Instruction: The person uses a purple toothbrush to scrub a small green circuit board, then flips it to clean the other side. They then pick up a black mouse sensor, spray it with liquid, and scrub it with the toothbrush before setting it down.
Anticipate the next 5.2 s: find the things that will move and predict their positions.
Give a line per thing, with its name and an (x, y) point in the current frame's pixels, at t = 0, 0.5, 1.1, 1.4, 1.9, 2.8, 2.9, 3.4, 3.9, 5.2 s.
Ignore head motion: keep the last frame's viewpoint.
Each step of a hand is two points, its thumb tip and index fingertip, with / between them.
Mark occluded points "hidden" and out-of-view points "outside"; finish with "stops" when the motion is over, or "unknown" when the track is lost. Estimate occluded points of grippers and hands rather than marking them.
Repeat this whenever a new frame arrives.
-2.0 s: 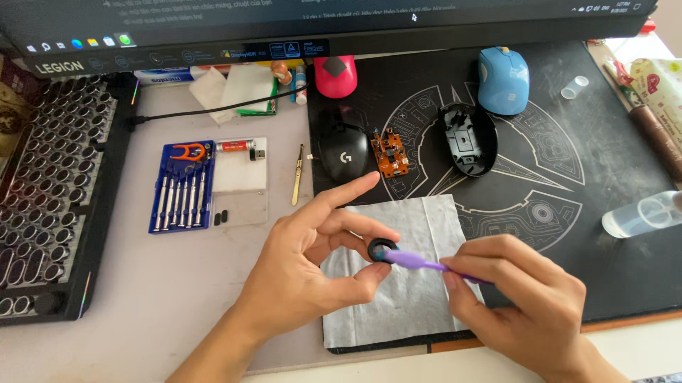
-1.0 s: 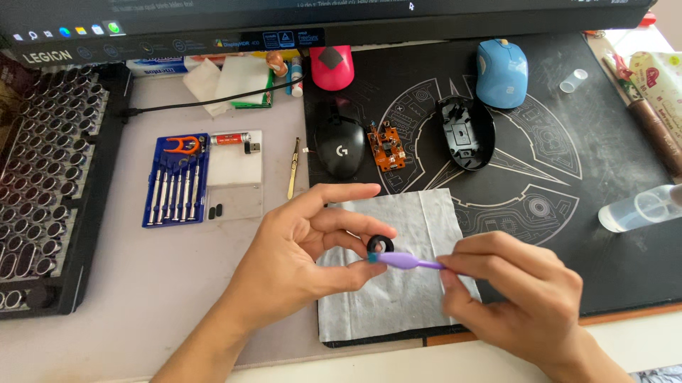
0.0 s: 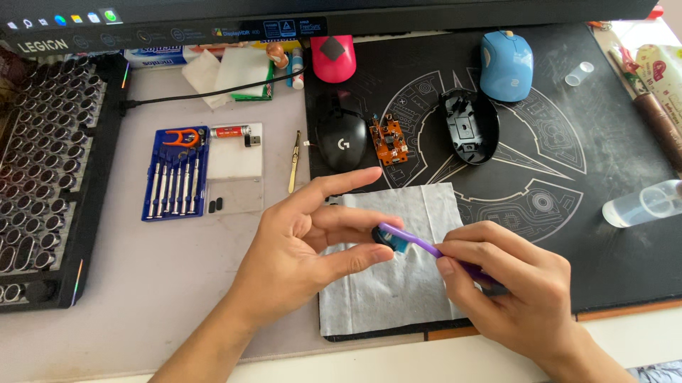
purple toothbrush: (432, 249) (434, 250) (436, 247) (435, 247) (434, 244) (431, 256) (431, 258) (436, 253) (457, 206) (455, 202)
black rubber scroll wheel ring: (383, 235) (381, 232) (380, 231) (379, 233) (380, 232) (371, 257) (371, 261) (371, 252) (362, 218) (337, 223)
left hand: (388, 256)/(382, 173) (382, 250)/(392, 222) (379, 242)/(388, 213) (375, 236)/(390, 209) (372, 234)/(389, 216) (375, 238)/(382, 270) (376, 239)/(381, 273) (372, 232)/(380, 241) (360, 238)/(364, 181) (332, 242)/(366, 182)
right hand: (442, 255)/(441, 255) (452, 254)/(441, 256) (450, 250)/(443, 250) (444, 247)/(450, 248) (443, 246)/(448, 247) (460, 252)/(443, 254) (460, 255)/(445, 258) (468, 251)/(452, 251) (472, 215)/(468, 209) (467, 207)/(461, 201)

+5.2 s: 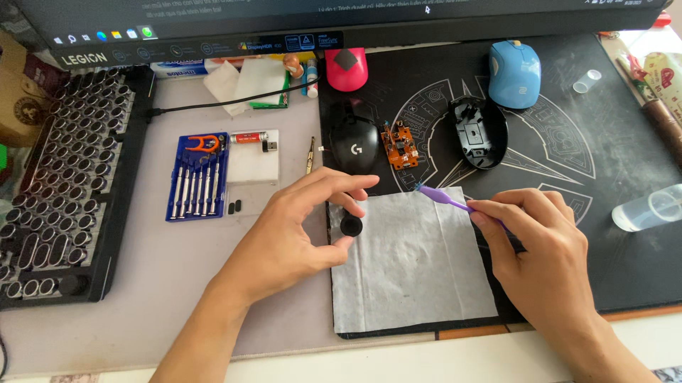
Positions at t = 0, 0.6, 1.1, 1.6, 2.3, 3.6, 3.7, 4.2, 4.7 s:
purple toothbrush: (465, 206) (462, 206) (545, 246) stops
black rubber scroll wheel ring: (351, 224) (333, 203) (325, 175) (333, 170) (388, 217) (389, 219) (388, 218) (391, 223) (377, 225)
black scroll wheel hub: (351, 223) (351, 223) (356, 216) (363, 206) (394, 218) (392, 219) (391, 218) (391, 223) (377, 221)
left hand: (346, 243)/(379, 185) (337, 213)/(354, 165) (318, 188)/(326, 146) (323, 180)/(335, 154) (383, 244)/(383, 206) (392, 248)/(383, 207) (391, 242)/(383, 205) (391, 246)/(386, 203) (376, 229)/(370, 201)
right hand: (476, 211)/(470, 205) (459, 221)/(465, 219) (340, 237)/(351, 234) (370, 212)/(367, 211) (406, 215)/(406, 216) (404, 216)/(405, 223) (405, 216)/(405, 221) (405, 221)/(397, 218) (391, 241)/(395, 221)

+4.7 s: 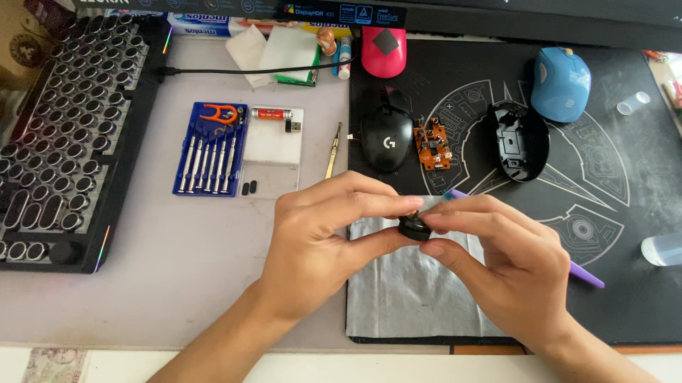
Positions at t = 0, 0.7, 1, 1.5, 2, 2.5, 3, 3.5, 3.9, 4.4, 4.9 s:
black rubber scroll wheel ring: (415, 229) (429, 241) (426, 235) (430, 221) (429, 221) (431, 225) (421, 232) (429, 244) (436, 258) (438, 241) (440, 232)
black scroll wheel hub: (415, 224) (429, 239) (427, 232) (430, 223) (429, 224) (429, 231) (419, 236) (427, 249) (437, 265) (438, 245) (441, 234)
left hand: (415, 234)/(418, 203) (427, 263)/(430, 222) (423, 256)/(424, 217) (421, 236)/(424, 205) (417, 234)/(423, 206) (413, 236)/(423, 217) (400, 231)/(425, 197) (411, 246)/(419, 219) (418, 260)/(425, 234) (423, 257)/(422, 214) (430, 244)/(424, 215)
right hand: (424, 247)/(432, 226) (445, 241)/(438, 236) (434, 245)/(442, 235) (446, 226)/(435, 227) (445, 229)/(439, 228) (442, 231)/(443, 221) (427, 241)/(432, 231) (438, 243)/(445, 240) (452, 261)/(449, 256) (449, 242)/(449, 239) (463, 232)/(436, 214)

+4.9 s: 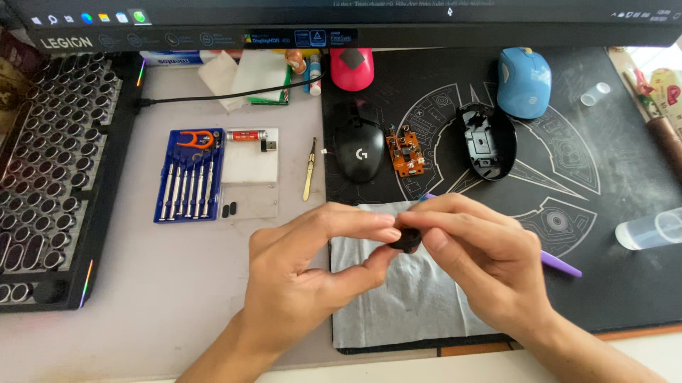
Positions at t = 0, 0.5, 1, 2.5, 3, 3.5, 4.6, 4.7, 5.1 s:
black rubber scroll wheel ring: (406, 238) (406, 224) (400, 229) (405, 250) (410, 248) (401, 247) (319, 220) stops
black scroll wheel hub: (407, 240) (406, 224) (400, 229) (404, 250) (408, 248) (401, 247) (319, 220) stops
left hand: (397, 251)/(385, 224) (399, 251)/(377, 184) (397, 250)/(376, 178) (418, 276)/(408, 231) (426, 268)/(407, 232) (403, 271)/(394, 233) (316, 236)/(320, 215) (319, 237)/(323, 209) (322, 205)/(304, 210)
right hand: (429, 235)/(404, 221) (419, 238)/(409, 199) (416, 247)/(412, 191) (418, 247)/(420, 249) (423, 259)/(426, 250) (410, 247)/(405, 244) (424, 208)/(411, 202) (422, 207)/(409, 202) (451, 184)/(442, 182)

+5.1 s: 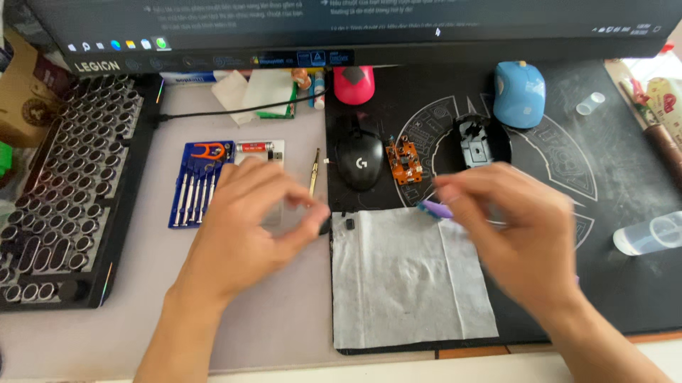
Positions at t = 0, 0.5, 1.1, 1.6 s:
black mouse bottom shell: (482, 144) (482, 144) (482, 144) (478, 129)
left hand: (323, 211)/(307, 215) (374, 239)/(348, 254) (369, 241)/(347, 249) (370, 240)/(351, 249)
right hand: (445, 190)/(436, 189) (518, 141)/(514, 143) (484, 157)/(485, 161) (472, 172)/(473, 182)

